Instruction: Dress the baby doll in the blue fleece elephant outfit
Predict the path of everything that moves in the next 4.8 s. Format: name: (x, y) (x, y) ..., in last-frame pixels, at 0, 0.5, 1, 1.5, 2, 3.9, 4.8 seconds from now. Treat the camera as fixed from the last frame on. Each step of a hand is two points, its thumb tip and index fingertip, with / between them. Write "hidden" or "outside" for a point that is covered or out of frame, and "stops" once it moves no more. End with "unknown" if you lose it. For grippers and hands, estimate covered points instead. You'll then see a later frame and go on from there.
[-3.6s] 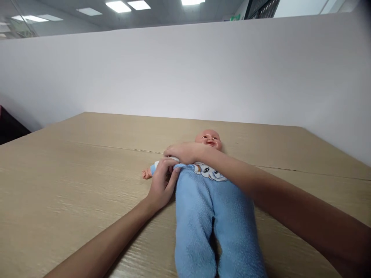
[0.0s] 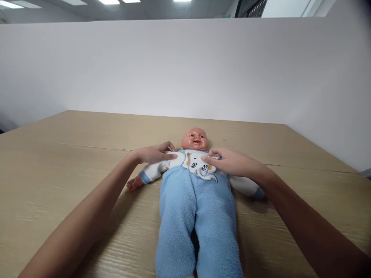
blue fleece elephant outfit: (197, 199) (196, 204) (196, 209) stops
left hand: (179, 157)/(174, 153) (201, 154)/(198, 150) (232, 167)/(228, 164) (237, 170)/(234, 167) (234, 159)/(226, 159) (207, 154)/(209, 150) (212, 155)/(209, 149)
right hand: (200, 159)/(208, 163) (245, 195)/(244, 175) (253, 180)/(256, 168) (224, 162)/(225, 154) (227, 169)/(220, 168) (219, 156)/(215, 163) (258, 173)/(259, 166)

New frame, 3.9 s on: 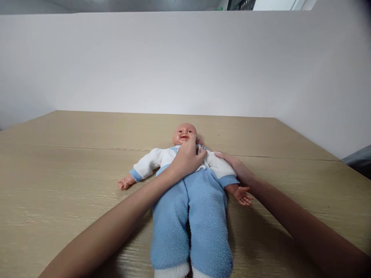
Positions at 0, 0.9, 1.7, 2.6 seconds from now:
left hand: (201, 149)/(203, 145) (205, 150)/(203, 144) (217, 168)/(211, 169) (224, 173)/(224, 155)
right hand: (213, 151)/(210, 158) (250, 165)/(251, 158) (213, 167)/(214, 170) (239, 177)/(245, 162)

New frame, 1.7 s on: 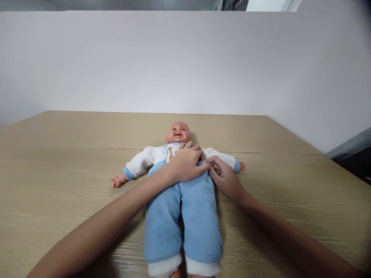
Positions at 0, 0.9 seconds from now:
left hand: (207, 163)/(201, 165) (214, 168)/(214, 152)
right hand: (203, 163)/(205, 166) (228, 172)/(234, 157)

